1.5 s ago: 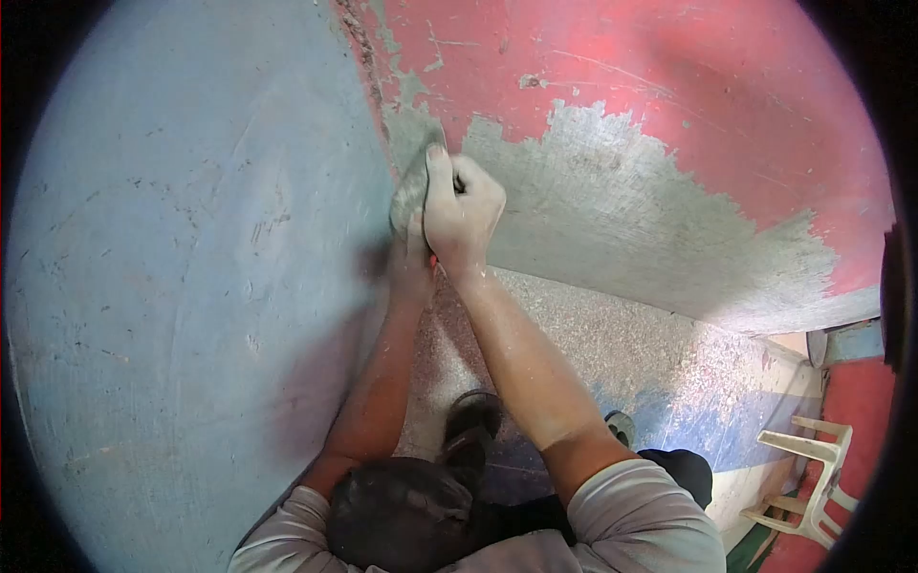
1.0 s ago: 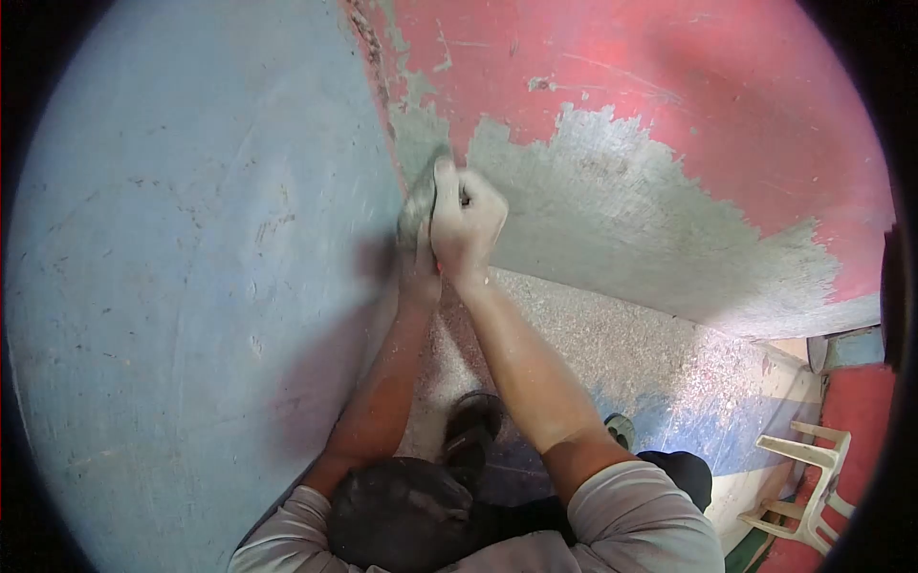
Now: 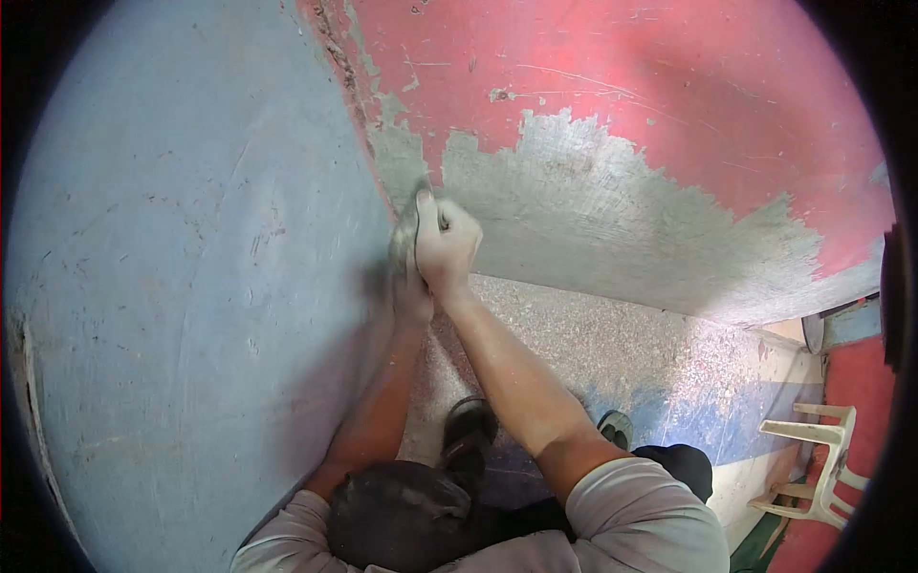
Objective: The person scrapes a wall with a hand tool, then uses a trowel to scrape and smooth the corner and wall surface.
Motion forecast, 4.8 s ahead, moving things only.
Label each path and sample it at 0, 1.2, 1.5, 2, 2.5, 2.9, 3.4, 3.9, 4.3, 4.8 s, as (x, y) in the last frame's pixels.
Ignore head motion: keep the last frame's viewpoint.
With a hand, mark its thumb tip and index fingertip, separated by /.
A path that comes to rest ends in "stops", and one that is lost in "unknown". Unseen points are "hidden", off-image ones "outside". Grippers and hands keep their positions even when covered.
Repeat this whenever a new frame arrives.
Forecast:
metal trowel with orange and black handle: (406, 238) (401, 208) (410, 227) (404, 216) (408, 213) (414, 222) (410, 205) (411, 201) (424, 207) (417, 199)
left hand: (408, 250)/(415, 236) (399, 230)/(417, 231) (408, 244)/(435, 249) (407, 235)/(421, 234) (408, 234)/(419, 229) (412, 239)/(425, 233) (413, 232)/(422, 230) (419, 239)/(420, 231) (431, 241)/(424, 223) (420, 223)/(431, 227)
right hand: (429, 194)/(433, 225) (428, 162)/(435, 200) (430, 185)/(433, 216) (434, 166)/(436, 200) (442, 163)/(448, 202) (440, 182)/(443, 212) (445, 161)/(451, 199) (444, 158)/(445, 193) (453, 160)/(456, 198) (445, 146)/(455, 191)

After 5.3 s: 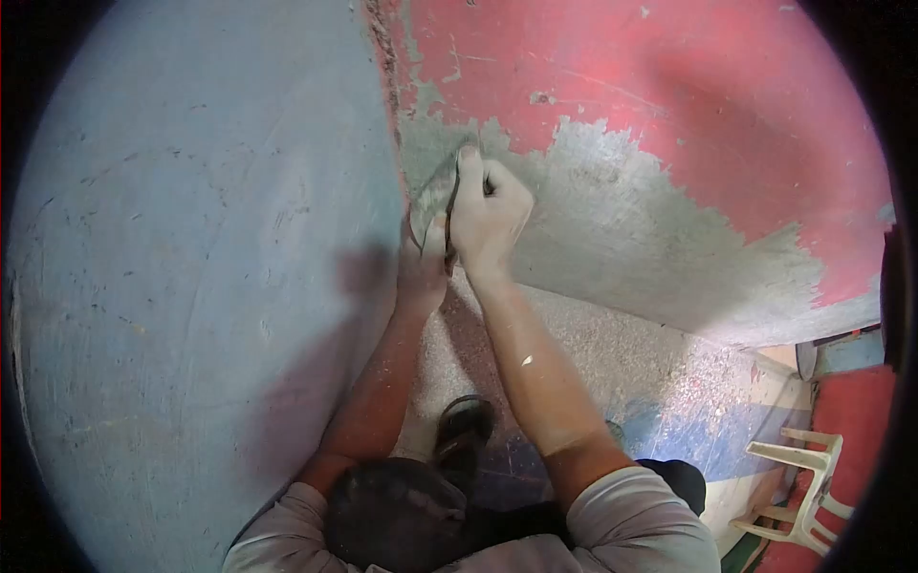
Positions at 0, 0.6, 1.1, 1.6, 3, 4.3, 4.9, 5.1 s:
metal trowel with orange and black handle: (436, 201) (441, 236) (452, 213) (411, 188) (424, 188) (419, 176) (406, 103) (408, 175)
left hand: (434, 227)/(432, 220) (447, 249)/(453, 240) (432, 225)/(449, 214) (384, 184)/(408, 181) (391, 191)/(413, 176) (383, 168)/(404, 153) (372, 129)/(403, 117) (373, 181)/(407, 159)
right hand: (469, 149)/(472, 189) (463, 195)/(469, 230) (459, 208)/(468, 221) (411, 203)/(407, 186) (425, 184)/(423, 187) (424, 170)/(421, 175) (412, 114)/(411, 129) (410, 177)/(417, 185)

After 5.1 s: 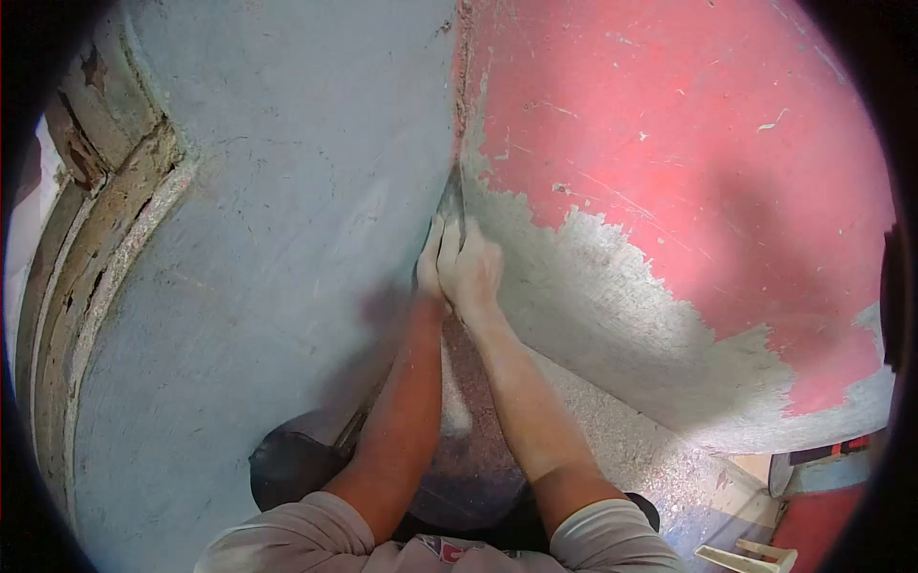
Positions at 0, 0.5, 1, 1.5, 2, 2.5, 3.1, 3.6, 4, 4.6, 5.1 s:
metal trowel with orange and black handle: (452, 219) (443, 227) (383, 208) (379, 172) (400, 150) (386, 214) (447, 202) (442, 184) (329, 84) (405, 4) outside
left hand: (424, 215)/(455, 207) (429, 221)/(441, 269) (431, 245)/(462, 268) (444, 244)/(472, 267) (451, 249)/(476, 271) (454, 259)/(476, 279) (455, 271)/(475, 288) (455, 274)/(472, 290) (478, 251)/(491, 268) (487, 244)/(498, 265) (489, 229)/(493, 261)
right hand: (453, 222)/(456, 229) (471, 286)/(487, 258) (443, 245)/(460, 220) (432, 214)/(447, 197) (432, 209)/(448, 195) (429, 249)/(441, 231) (441, 254)/(452, 242) (452, 230)/(463, 215) (401, 153)/(419, 125) (460, 54)/(476, 68) (476, 4)/(485, 22)

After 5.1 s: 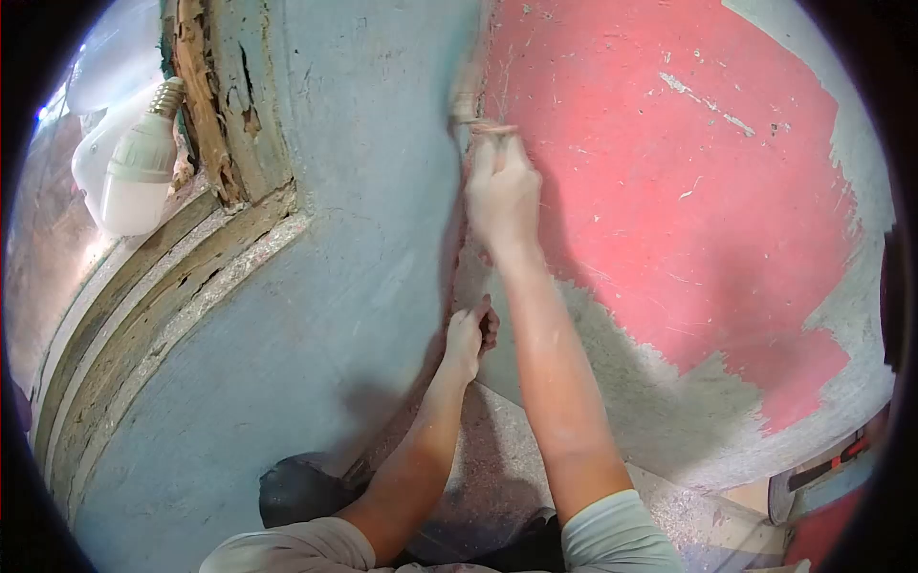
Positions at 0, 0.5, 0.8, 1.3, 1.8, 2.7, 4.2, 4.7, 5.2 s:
metal trowel with orange and black handle: (466, 97) (476, 71) (457, 58) (441, 39) outside outside (473, 86) (466, 111) (446, 112)
right hand: (485, 134)/(488, 144) (488, 116)/(495, 125) (479, 103)/(486, 118) (481, 77)/(496, 96) (468, 31)/(480, 48) (483, 5)/(499, 28) (494, 129)/(498, 144) (485, 150)/(494, 156) (472, 163)/(482, 174)

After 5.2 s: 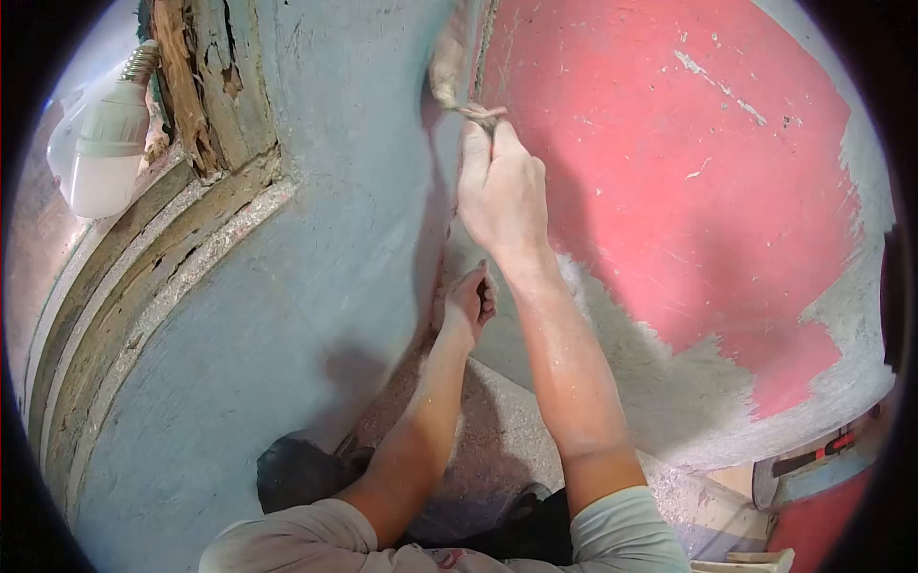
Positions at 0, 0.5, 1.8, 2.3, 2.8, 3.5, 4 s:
metal trowel with orange and black handle: (446, 74) (396, 150) (441, 151) (415, 168) (409, 143) (586, 207) (604, 194)
left hand: (483, 263)/(485, 285) (490, 278)/(490, 292) (482, 286)/(490, 294) (479, 278)/(488, 280) (482, 284)/(490, 285) (479, 260)/(487, 280) (529, 239)/(512, 184)
right hand: (473, 128)/(482, 141) (459, 189)/(462, 183) (461, 203)/(471, 202) (454, 221)/(461, 222) (455, 195)/(463, 198) (582, 263)/(558, 248) (555, 253)/(548, 240)

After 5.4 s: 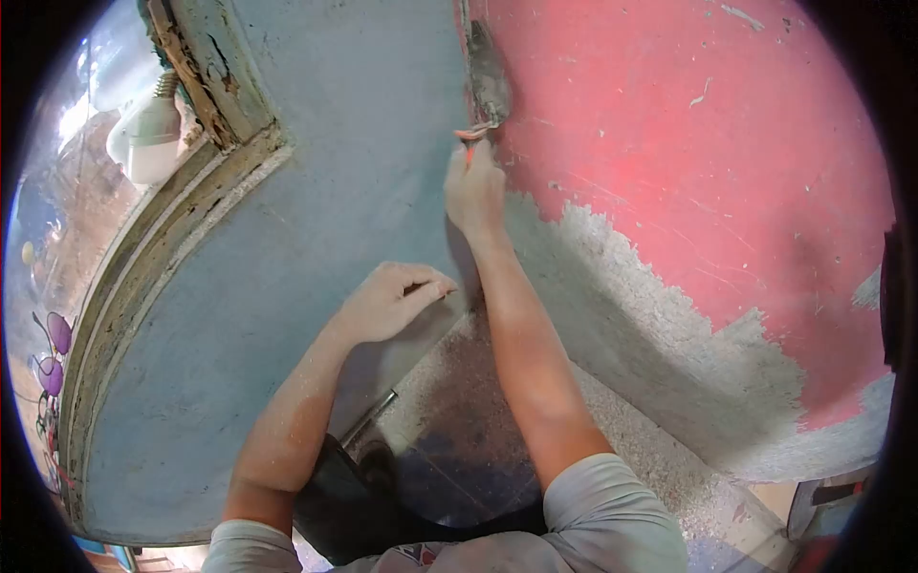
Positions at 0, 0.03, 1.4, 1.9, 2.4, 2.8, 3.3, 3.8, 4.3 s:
metal trowel with orange and black handle: (491, 97) (488, 98) (403, 137) (431, 136) (406, 139) (453, 164) (420, 207) (459, 175) (451, 77)
left hand: (445, 289)/(450, 289) (446, 287)/(451, 289) (444, 303)/(442, 315) (449, 306)/(447, 310) (453, 309)/(453, 313) (455, 308)/(455, 315) (454, 307)/(457, 314) (454, 311)/(457, 315) (462, 318)/(461, 324)
right hand: (459, 144)/(466, 136) (462, 145)/(468, 136) (422, 208)/(432, 185) (472, 172)/(478, 169) (452, 169)/(462, 169) (464, 202)/(469, 204) (465, 225)/(465, 222) (465, 219)/(469, 214) (455, 123)/(462, 125)

